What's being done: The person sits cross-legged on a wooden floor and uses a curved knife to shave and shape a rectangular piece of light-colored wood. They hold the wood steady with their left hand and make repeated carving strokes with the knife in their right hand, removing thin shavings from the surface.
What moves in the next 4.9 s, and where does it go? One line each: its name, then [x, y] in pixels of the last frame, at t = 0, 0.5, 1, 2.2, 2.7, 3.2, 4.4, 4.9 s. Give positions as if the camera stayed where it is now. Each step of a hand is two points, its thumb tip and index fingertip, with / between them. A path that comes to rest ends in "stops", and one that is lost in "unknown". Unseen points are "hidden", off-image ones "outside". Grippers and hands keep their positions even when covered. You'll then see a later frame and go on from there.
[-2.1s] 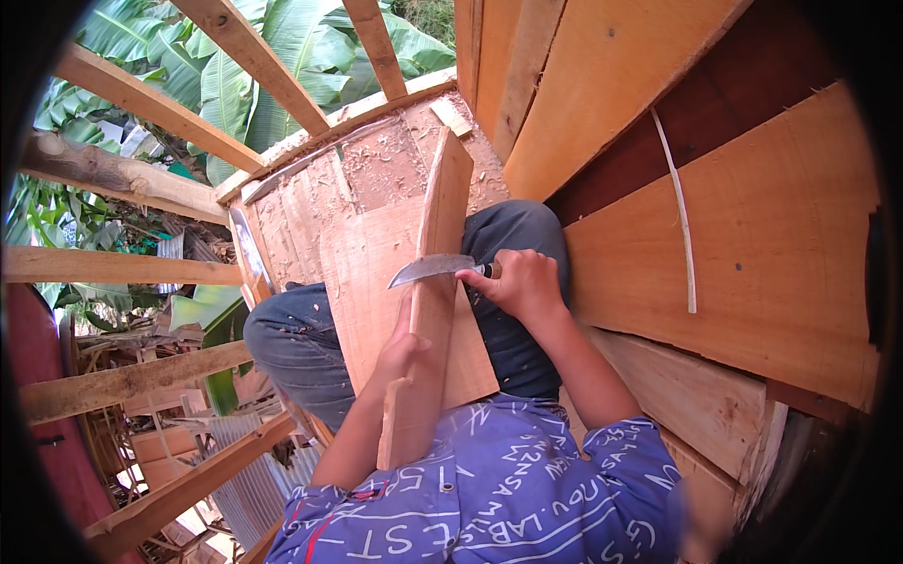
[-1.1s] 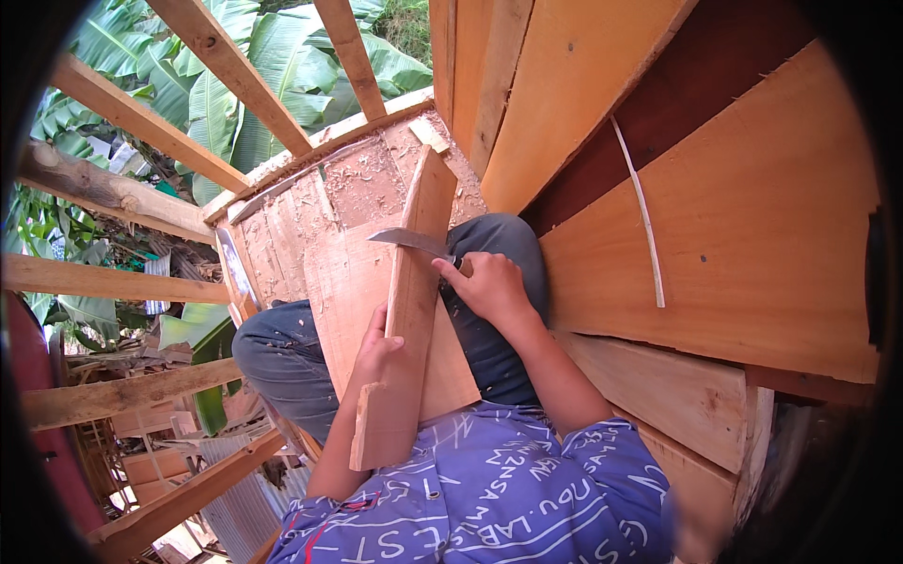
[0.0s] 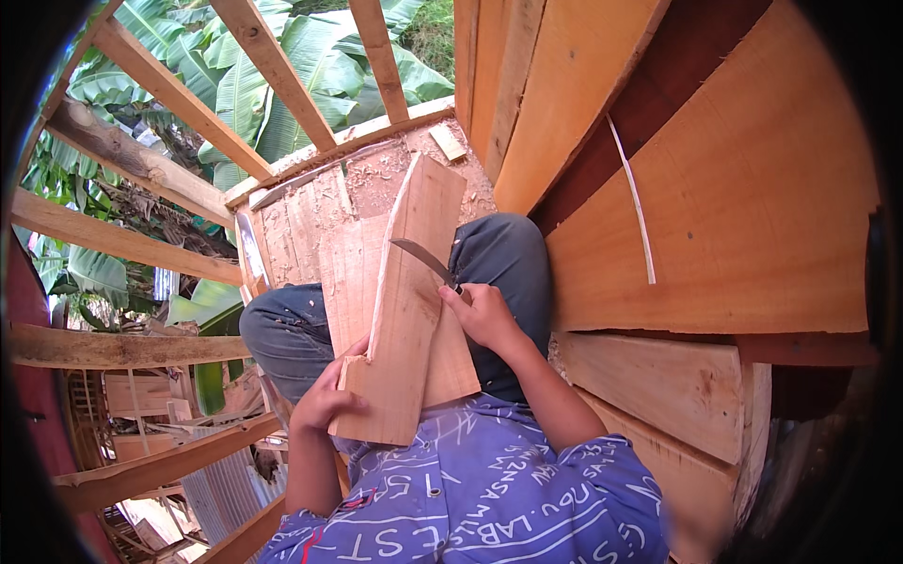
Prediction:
curved knife: [430, 261] [407, 297] [410, 288] [404, 287] [435, 204] [448, 227] [448, 289] [455, 262]
long notched wooden plank: [411, 293] [410, 290] [404, 298] [401, 291] [404, 296] [371, 274] [399, 261] [390, 257]
left hand: [360, 411]/[376, 340] [362, 410]/[377, 338] [364, 410]/[378, 340] [359, 409]/[372, 335] [373, 422]/[380, 347] [323, 392]/[338, 325] [373, 376]/[351, 312] [360, 370]/[346, 312]
right hand: [440, 292]/[461, 306] [420, 311]/[450, 325] [414, 299]/[461, 302] [414, 292]/[456, 306] [434, 223]/[474, 243] [447, 252]/[473, 270] [455, 304]/[486, 315] [454, 281]/[486, 293]

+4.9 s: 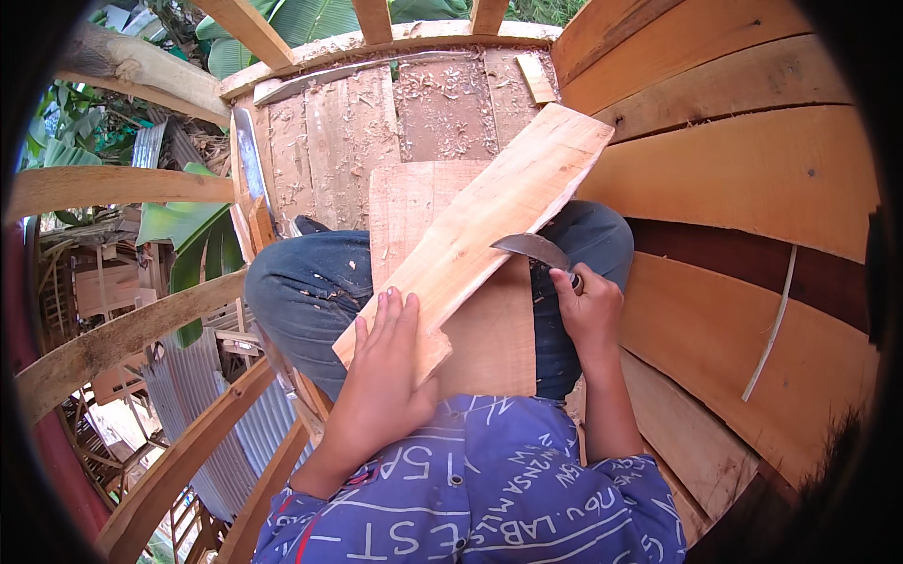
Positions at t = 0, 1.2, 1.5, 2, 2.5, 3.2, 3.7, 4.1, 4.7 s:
curved knife: [542, 250] [541, 207] [500, 223] [481, 218] [543, 138] [461, 261] [493, 211] [511, 211] [507, 202]
long notched wooden plank: [477, 234] [478, 208] [472, 197] [449, 179] [443, 174] [460, 175] [448, 176] [447, 181] [445, 187]
left hand: [419, 378]/[405, 297] [400, 373]/[395, 291] [388, 368]/[390, 289] [380, 368]/[379, 291] [390, 370]/[375, 291] [408, 373]/[386, 293] [426, 370]/[393, 295] unknown
right hand: [538, 276]/[565, 295] [528, 243]/[554, 261] [500, 253]/[533, 267] [483, 246]/[524, 255] [508, 203]/[544, 226] [497, 239]/[535, 250] [492, 241]/[524, 255] [513, 235]/[542, 248] [499, 241]/[535, 251]

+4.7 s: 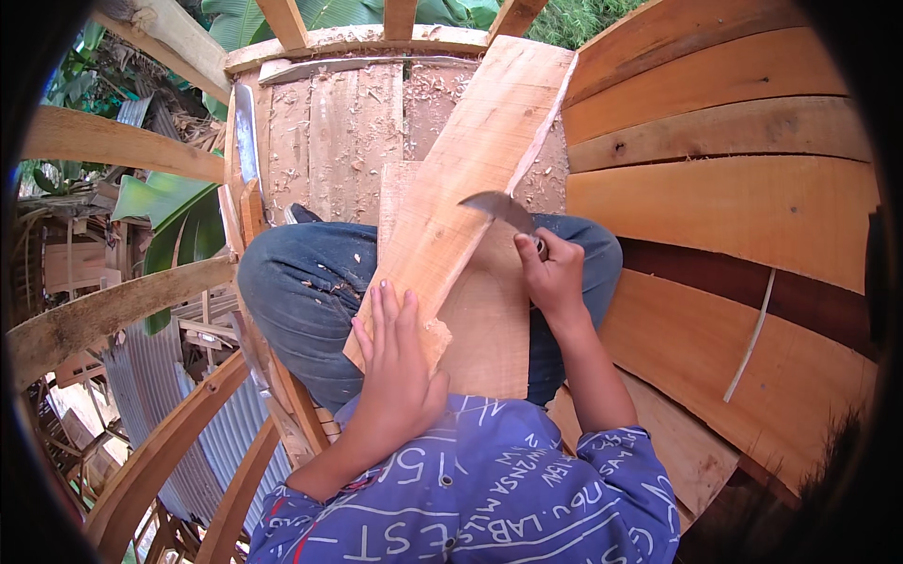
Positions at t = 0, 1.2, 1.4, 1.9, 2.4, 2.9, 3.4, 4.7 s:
curved knife: [511, 211] [514, 194] [480, 245] [511, 198] [527, 177] [582, 139] [550, 200] [554, 211]
right hand: [502, 248]/[532, 260] [512, 220]/[527, 230] [495, 247]/[517, 248] [499, 236]/[526, 242] [506, 221]/[527, 232] [539, 188]/[549, 214] [536, 220]/[534, 256] [521, 265]/[528, 280]

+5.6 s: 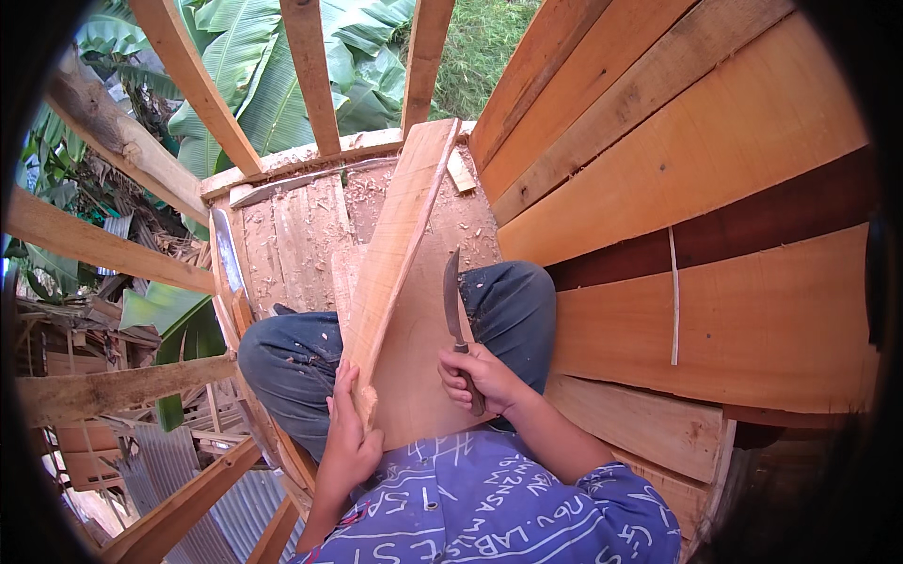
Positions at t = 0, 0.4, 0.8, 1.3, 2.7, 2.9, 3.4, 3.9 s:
curved knife: [453, 303] [472, 314] [422, 305] [426, 340] [495, 244] [449, 319] [452, 214] [476, 211]
long notched wooden plank: [392, 257] [424, 281] [426, 303] [400, 322] [437, 320] [432, 315] [429, 310] [428, 320]
left hand: [372, 429]/[355, 368] [381, 441]/[375, 380] [367, 448]/[371, 387] [353, 474]/[356, 400] [403, 479]/[421, 414] [403, 477]/[420, 410] [429, 481]/[434, 409] [412, 484]/[428, 426]
right hand: [440, 345]/[455, 364] [459, 344]/[470, 361] [421, 341]/[421, 356] [451, 350]/[462, 347] [490, 262]/[515, 280] [449, 324]/[480, 329] [454, 235]/[445, 229] [474, 218]/[449, 222]

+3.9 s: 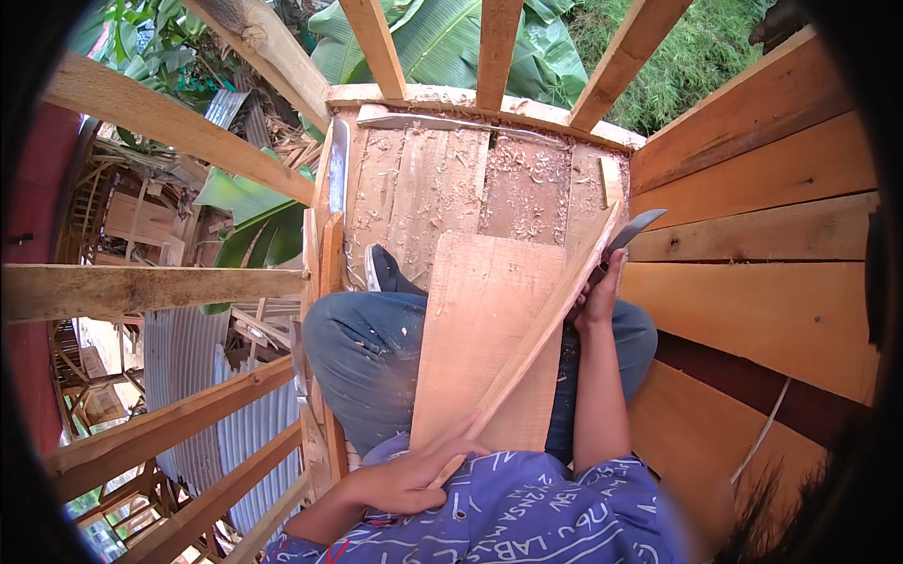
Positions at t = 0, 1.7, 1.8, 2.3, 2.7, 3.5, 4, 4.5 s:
curved knife: [622, 238] [539, 396] [539, 395] [575, 359] [603, 336] [582, 328] [526, 374] [538, 361]
long notched wooden plank: [538, 341] [527, 370] [532, 367] [530, 367] [534, 370] [530, 366] [531, 368] [522, 364]
left hand: [439, 495]/[485, 448] [488, 446]/[515, 369] [485, 446]/[515, 367] [487, 451]/[516, 370] [486, 452]/[515, 372] [487, 449]/[514, 370] [488, 449]/[514, 369] [485, 443]/[507, 364]
right hand: [619, 247]/[589, 235] [542, 412]/[557, 416] [539, 405]/[565, 411] [567, 378]/[591, 392] [589, 358]/[592, 375] [580, 357]/[573, 368] [546, 383]/[556, 377] [536, 381]/[548, 384]

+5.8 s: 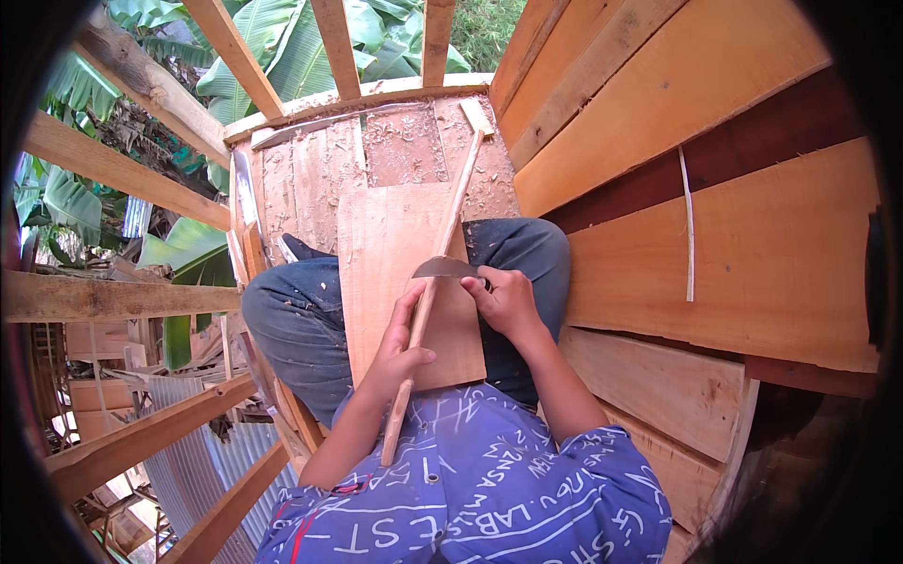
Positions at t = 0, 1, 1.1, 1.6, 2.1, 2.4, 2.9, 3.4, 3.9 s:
curved knife: [456, 268] [504, 222] [512, 206] [512, 214] [507, 216] [524, 226] [474, 241] [444, 292] [453, 278]
long notched wooden plank: [432, 282] [443, 271] [449, 273] [446, 280] [443, 295] [456, 307] [439, 288] [435, 276] [432, 272]
wide flat wooden board: [409, 286] [409, 286] [409, 286] [411, 290] [414, 312] [419, 319] [421, 304] stops
left hand: [428, 362]/[424, 285] [431, 340]/[421, 273] [425, 307]/[413, 251] [397, 194]/[383, 197] [399, 215]/[391, 216] [429, 225]/[407, 203] [444, 323]/[447, 242] [434, 323]/[429, 259] [435, 326]/[417, 289]
right hand: [454, 285]/[475, 292] [466, 245]/[470, 274] [470, 232]/[473, 259] [474, 239]/[474, 256] [468, 247]/[476, 270] [489, 247]/[498, 276] [470, 268]/[474, 286] [457, 296]/[476, 301] [459, 292]/[473, 295]

